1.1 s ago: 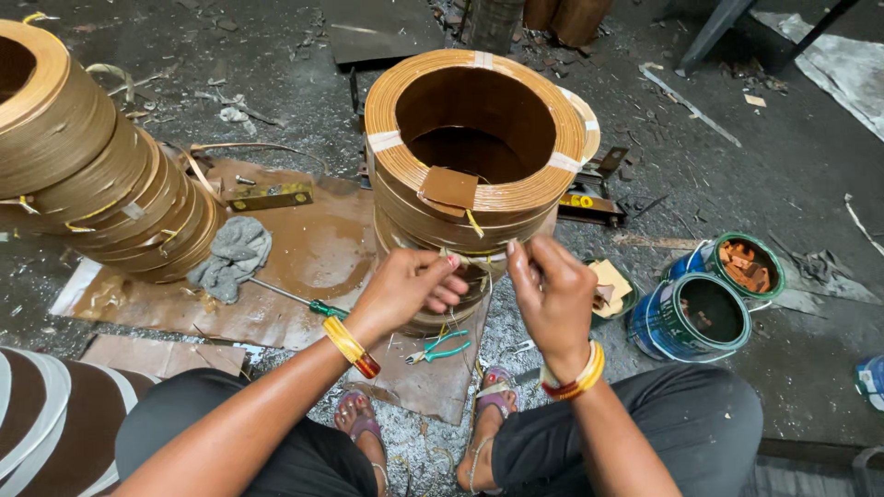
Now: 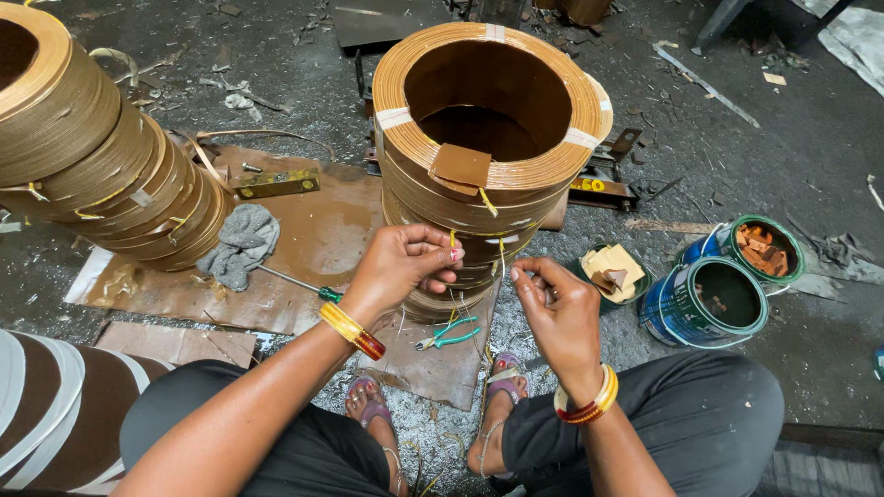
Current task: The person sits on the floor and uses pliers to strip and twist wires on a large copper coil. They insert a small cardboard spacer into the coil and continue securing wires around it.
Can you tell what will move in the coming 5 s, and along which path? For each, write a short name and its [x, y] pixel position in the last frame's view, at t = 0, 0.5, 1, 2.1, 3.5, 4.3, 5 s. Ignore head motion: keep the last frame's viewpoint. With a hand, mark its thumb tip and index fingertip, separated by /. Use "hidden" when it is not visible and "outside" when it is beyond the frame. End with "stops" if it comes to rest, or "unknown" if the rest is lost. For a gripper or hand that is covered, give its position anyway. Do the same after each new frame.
left hand: [451, 247]/[454, 254] [442, 246]/[452, 249] [445, 249]/[444, 250] [441, 260]/[450, 253] [449, 257]/[456, 256] [439, 264]/[446, 256] [447, 274]/[453, 270]
right hand: [517, 274]/[521, 267] [464, 263]/[464, 248] [455, 258]/[452, 267] [450, 281]/[461, 283] [462, 280]/[464, 288] [574, 291]/[563, 304] [550, 323]/[551, 310]

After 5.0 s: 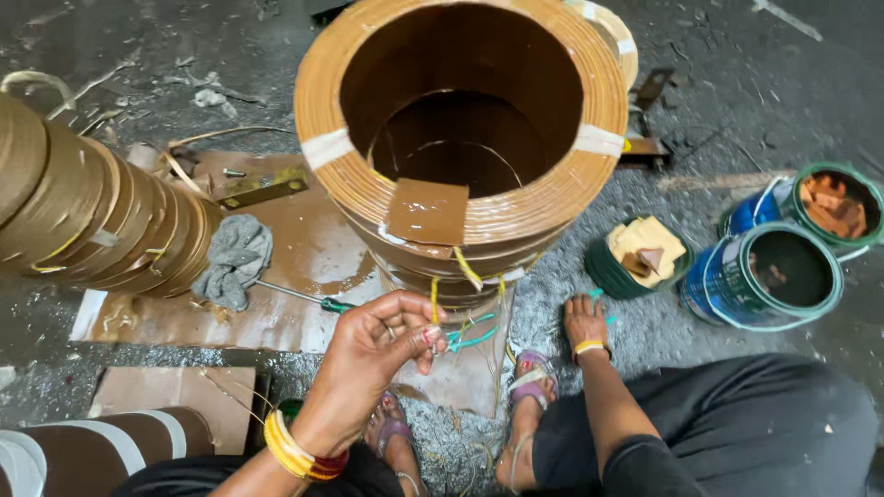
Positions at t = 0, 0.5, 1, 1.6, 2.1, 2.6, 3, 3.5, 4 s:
long-nose pliers with teal handles: [595, 301] [597, 298] [549, 366] [532, 361] [498, 387] [484, 429] [543, 378] [522, 384] [521, 383]
coil lead wire with yellow sleeve: [435, 306] [442, 319] [452, 314] [449, 312] [449, 303] [456, 316] [451, 309] stops
left hand: [435, 330]/[443, 320] [430, 317]/[444, 323] [448, 318]/[455, 323] [450, 321]/[456, 323] [449, 313]/[455, 317] [454, 322]/[461, 324] [451, 322]/[458, 323] [454, 323]/[458, 326] [456, 329]/[464, 326]
right hand: [574, 310]/[574, 293] [579, 303]/[580, 303] [574, 420]/[553, 352] [563, 411]/[550, 350] [470, 424]/[457, 420] [472, 465]/[436, 467] [523, 419]/[521, 401] [505, 428]/[506, 385] [499, 429]/[498, 386]

